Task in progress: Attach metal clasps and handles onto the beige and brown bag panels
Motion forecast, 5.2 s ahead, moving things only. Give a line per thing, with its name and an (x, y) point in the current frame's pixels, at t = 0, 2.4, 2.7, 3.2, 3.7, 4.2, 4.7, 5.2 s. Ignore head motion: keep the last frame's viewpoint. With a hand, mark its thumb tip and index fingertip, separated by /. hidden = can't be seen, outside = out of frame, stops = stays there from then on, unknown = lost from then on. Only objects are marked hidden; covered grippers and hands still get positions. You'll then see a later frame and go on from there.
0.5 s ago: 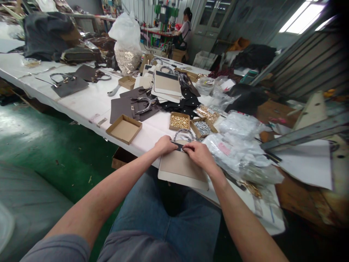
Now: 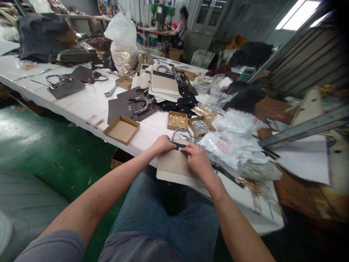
beige and brown bag panel with handle: (180, 164) (182, 157) (176, 159) (183, 164) (182, 166) (181, 166) (177, 166) (178, 167)
dark metal hand tool: (228, 175) (228, 175) (228, 175) (228, 175) (221, 168) (207, 143) (193, 140) (190, 139)
right hand: (188, 152)/(180, 152) (184, 155)/(184, 154) (185, 154)/(184, 154) (212, 152)/(206, 149) (221, 167)/(222, 166) (212, 125)/(210, 142) (192, 125)/(194, 140) (186, 122)/(191, 136)

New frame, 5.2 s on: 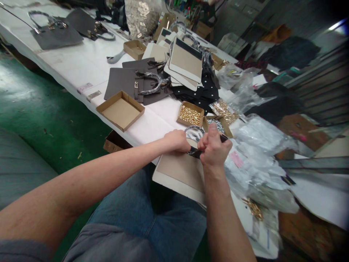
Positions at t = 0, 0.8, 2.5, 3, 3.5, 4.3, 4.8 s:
dark metal hand tool: (210, 145) (212, 151) (203, 141) (203, 147) (202, 154) (203, 140) (207, 144)
right hand: (213, 122)/(212, 141) (223, 128)/(217, 149) (202, 112)/(206, 129) unknown

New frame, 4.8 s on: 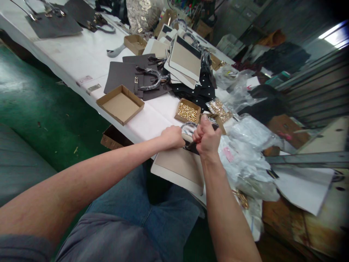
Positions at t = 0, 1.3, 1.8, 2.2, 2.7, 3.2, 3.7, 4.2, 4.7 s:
beige and brown bag panel with handle: (179, 164) (177, 165) (178, 165) (180, 161) (190, 177) (191, 178) (193, 173) (195, 167) (194, 163)
dark metal hand tool: (202, 136) (202, 144) (212, 151) (220, 159) (227, 165) (225, 164) (232, 156) (220, 148) (216, 146)
left hand: (184, 145)/(179, 136) (186, 145)/(180, 136) (184, 145)/(179, 135) (187, 143)/(181, 133) (188, 159)/(190, 155) (194, 166)/(190, 161) (190, 160)/(189, 155) (192, 159)/(191, 153) (192, 156)/(190, 152)
right hand: (202, 113)/(206, 131) (203, 128)/(199, 143) (230, 135)/(216, 153) (238, 143)/(224, 162) (254, 153)/(234, 170) (245, 151)/(230, 168) (265, 150)/(234, 162) (244, 139)/(221, 153) (247, 138)/(224, 154)

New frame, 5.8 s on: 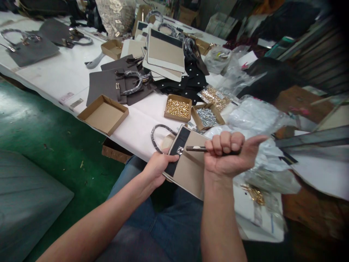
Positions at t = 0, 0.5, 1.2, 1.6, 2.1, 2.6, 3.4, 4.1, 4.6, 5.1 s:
beige and brown bag panel with handle: (188, 164) (185, 161) (182, 160) (180, 162) (178, 163) (182, 164) (178, 163) (188, 163) (186, 160) (186, 160)
dark metal hand tool: (213, 150) (207, 156) (199, 154) (194, 151) (187, 145) (192, 147) (187, 147) (211, 152) (210, 152) (205, 148)
left hand: (183, 158)/(183, 152) (179, 153)/(181, 150) (179, 151)/(178, 151) (178, 152)/(177, 151) (177, 152)/(177, 150) (178, 149)/(177, 151) (174, 146)/(176, 150) (181, 151)/(185, 154) (184, 154)/(186, 153) (183, 154)/(185, 153)
right hand: (269, 132)/(234, 150) (259, 149)/(227, 163) (240, 138)/(217, 158) (217, 128)/(209, 151) (191, 119)/(195, 143) (211, 119)/(207, 144) (189, 123)/(194, 146) (256, 139)/(235, 157) (244, 140)/(229, 157) (234, 131)/(225, 151)

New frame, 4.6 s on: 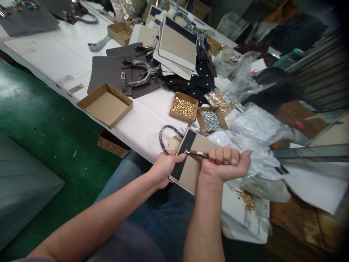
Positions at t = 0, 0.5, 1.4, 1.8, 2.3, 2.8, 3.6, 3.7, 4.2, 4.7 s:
beige and brown bag panel with handle: (190, 162) (190, 162) (186, 164) (185, 165) (190, 167) (187, 165) (203, 179) (204, 178) (205, 185) (208, 184)
dark metal hand tool: (214, 156) (212, 152) (205, 144) (202, 141) (216, 153) (210, 149) (266, 217) (268, 223) (270, 182) (251, 187)
left hand: (189, 156)/(190, 155) (187, 156)/(189, 155) (187, 155)/(184, 157) (188, 155)/(186, 155) (188, 156)/(189, 156) (188, 154)/(187, 155) (202, 169)/(201, 162) (206, 170)/(204, 160) (208, 181)/(201, 163) (212, 186)/(203, 160)
right hand: (253, 149)/(233, 164) (246, 139)/(231, 157) (217, 119)/(214, 142) (218, 114)/(214, 138) (236, 129)/(228, 152) (222, 125)/(218, 149) (318, 214)/(283, 224) (328, 232)/(285, 231) (261, 177)/(262, 183) (241, 182)/(247, 183)

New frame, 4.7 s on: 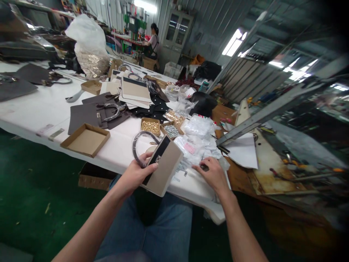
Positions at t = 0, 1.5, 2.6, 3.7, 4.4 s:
beige and brown bag panel with handle: (162, 166) (152, 193) (167, 199) (157, 171) (158, 171)
left hand: (161, 164)/(159, 155) (137, 218)/(151, 214) (141, 197)/(135, 188) (149, 151)/(146, 142) (132, 179)/(133, 174)
right hand: (195, 166)/(200, 165) (182, 213)/(196, 223) (181, 193)/(198, 190) (169, 156)/(191, 151) (183, 170)/(192, 164)

